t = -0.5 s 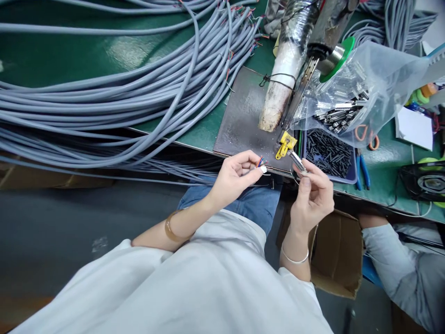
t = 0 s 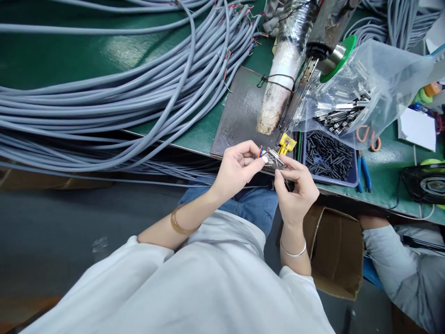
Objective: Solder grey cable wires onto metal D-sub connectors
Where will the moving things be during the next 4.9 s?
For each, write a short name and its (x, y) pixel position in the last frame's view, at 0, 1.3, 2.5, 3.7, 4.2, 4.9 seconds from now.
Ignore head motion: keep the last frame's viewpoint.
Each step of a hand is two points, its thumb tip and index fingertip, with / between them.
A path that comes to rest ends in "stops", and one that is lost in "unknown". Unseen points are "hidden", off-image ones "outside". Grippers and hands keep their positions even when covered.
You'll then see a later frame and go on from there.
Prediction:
grey cable with coloured wire ends: (259, 158) (260, 152) (259, 163) (264, 184) (255, 171) (260, 169)
metal D-sub connector: (275, 158) (278, 151) (280, 158) (275, 176) (269, 174) (276, 166)
left hand: (271, 160)/(259, 162) (272, 153)/(262, 156) (273, 166)/(267, 163) (275, 189)/(271, 183) (267, 173)/(255, 170) (272, 172)/(262, 172)
right hand: (277, 173)/(277, 175) (280, 162)/(280, 163) (281, 170)/(282, 170) (274, 184)/(273, 188) (308, 194)/(316, 190) (279, 177)/(280, 176)

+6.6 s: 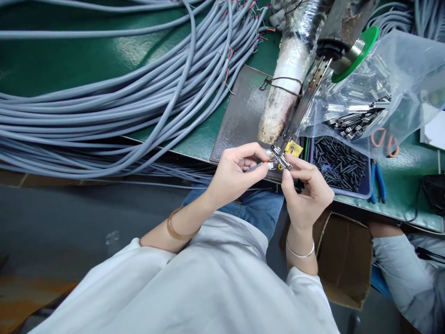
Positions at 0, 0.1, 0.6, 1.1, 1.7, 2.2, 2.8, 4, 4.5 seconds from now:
grey cable with coloured wire ends: (261, 164) (262, 164) (261, 169) (264, 190) (264, 198) (265, 195) (266, 197) (260, 197) (257, 187)
metal D-sub connector: (281, 157) (281, 157) (280, 166) (288, 191) (284, 186) (283, 185) (285, 185) (277, 193) (278, 186)
thin solder wire: hidden hidden hidden (317, 197) hidden hidden hidden (305, 196) (310, 207)
left hand: (274, 166)/(268, 167) (274, 164)/(269, 165) (273, 172)/(268, 171) (270, 195)/(271, 178) (273, 203)/(278, 187) (275, 202)/(281, 184) (273, 204)/(282, 184) (273, 204)/(262, 198) (269, 190)/(259, 187)
right hand: (284, 173)/(284, 178) (284, 171)/(284, 177) (281, 178)/(281, 183) (329, 202)/(321, 201) (278, 197)/(277, 204) (281, 195)/(278, 200) (281, 194)/(281, 198) (289, 206)/(285, 204) (332, 219)/(343, 211)

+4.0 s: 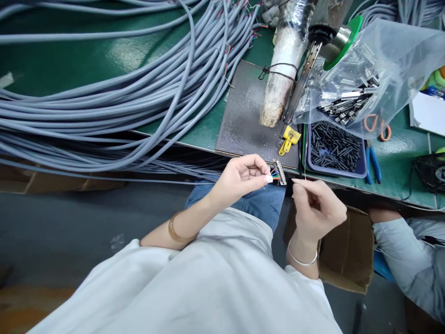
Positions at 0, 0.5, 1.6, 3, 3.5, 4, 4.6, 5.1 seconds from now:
grey cable with coloured wire ends: (264, 176) (262, 168) (265, 148) (264, 146) (266, 149) (264, 146) (266, 144) (266, 150)
metal D-sub connector: (280, 172) (280, 165) (278, 143) (278, 140) (278, 142) (279, 137) (279, 138) (279, 142)
thin solder wire: (305, 173) (311, 181) hidden hidden hidden hidden hidden (311, 157)
left hand: (277, 180)/(266, 178) (272, 169)/(263, 168) (274, 151)/(266, 149) (274, 148)/(266, 148) (275, 151)/(266, 151) (275, 147)/(268, 148) (274, 148)/(267, 148) (276, 151)/(269, 152)
right hand: (292, 183)/(288, 181) (331, 188)/(340, 179) (283, 161)/(285, 166) (283, 156)/(284, 160) (283, 157)/(284, 161) (283, 152)/(285, 155) (283, 152)/(285, 157) (322, 165)/(333, 155)

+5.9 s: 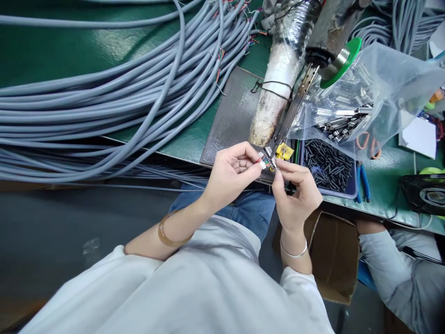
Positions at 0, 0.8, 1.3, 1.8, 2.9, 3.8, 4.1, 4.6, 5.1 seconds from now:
grey cable with coloured wire ends: (257, 163) (256, 162) (256, 166) (256, 169) (250, 200) (252, 183) (250, 174) (251, 166) (250, 165)
metal D-sub connector: (270, 158) (272, 154) (272, 156) (269, 163) (263, 192) (266, 178) (266, 166) (269, 157) (268, 157)
left hand: (267, 167)/(259, 166) (268, 165)/(260, 165) (268, 167)/(261, 167) (268, 174)/(257, 171) (250, 200)/(258, 207) (262, 188)/(256, 184) (262, 174)/(257, 174) (264, 165)/(260, 169) (262, 165)/(258, 169)
right hand: (276, 174)/(276, 178) (275, 171)/(276, 175) (273, 169)/(274, 172) (274, 178)/(275, 182) (270, 193)/(275, 199) (283, 188)/(287, 193) (270, 183)/(271, 188) (273, 172)/(274, 179) (270, 172)/(271, 179)

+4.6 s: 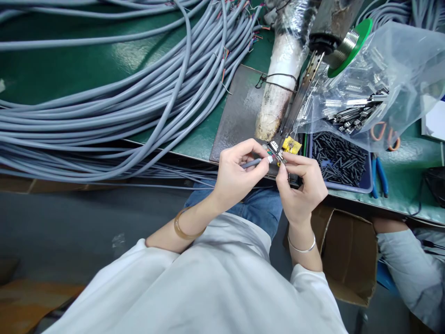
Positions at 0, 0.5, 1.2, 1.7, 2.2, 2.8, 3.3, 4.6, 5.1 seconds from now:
grey cable with coloured wire ends: (258, 161) (257, 161) (263, 159) (263, 158) (262, 169) (257, 196) (255, 200) (261, 187) (259, 190)
metal D-sub connector: (276, 152) (274, 152) (276, 150) (276, 148) (276, 162) (278, 187) (275, 189) (278, 175) (274, 174)
left hand: (271, 160)/(267, 164) (269, 160)/(266, 165) (267, 159)/(271, 164) (266, 157)/(272, 162) (268, 170)/(272, 176) (263, 196)/(266, 195) (257, 201)/(264, 198) (269, 188)/(268, 188) (259, 195)/(270, 183)
right hand: (281, 167)/(282, 174) (278, 167)/(279, 174) (280, 165)/(280, 169) (279, 162)/(279, 164) (282, 172)/(283, 173) (300, 193)/(301, 193) (278, 200)/(279, 204) (285, 188)/(281, 190) (286, 190)/(292, 172)

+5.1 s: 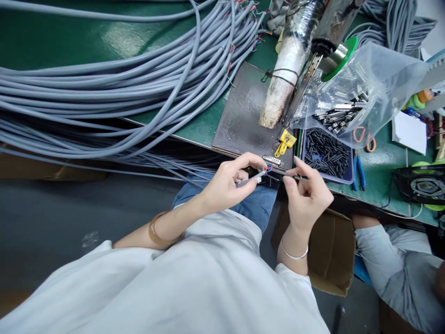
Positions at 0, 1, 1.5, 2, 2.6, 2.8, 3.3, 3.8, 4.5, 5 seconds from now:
grey cable with coloured wire ends: (257, 175) (254, 163) (255, 155) (258, 147) (258, 145) (258, 144) (257, 146) (258, 145) (257, 158) (255, 169)
metal D-sub connector: (272, 161) (270, 152) (273, 147) (276, 139) (276, 138) (278, 137) (275, 139) (276, 138) (274, 151) (273, 161)
thin solder wire: hidden hidden hidden hidden hidden hidden hidden hidden (306, 159) (296, 158)
left hand: (257, 180)/(268, 169) (264, 163)/(262, 165) (264, 157)/(264, 158) (266, 148)/(265, 152) (266, 148)/(264, 150) (268, 146)/(265, 149) (266, 149)/(265, 151) (267, 147)/(265, 149) (265, 161)/(265, 164) (265, 170)/(262, 172)
right hand: (282, 175)/(289, 159) (287, 165)/(288, 153) (279, 162)/(279, 162) (281, 152)/(283, 155) (280, 151)/(283, 153) (281, 148)/(283, 150) (279, 150)/(281, 155) (277, 148)/(279, 153) (310, 166)/(313, 165) (301, 168)/(307, 169)

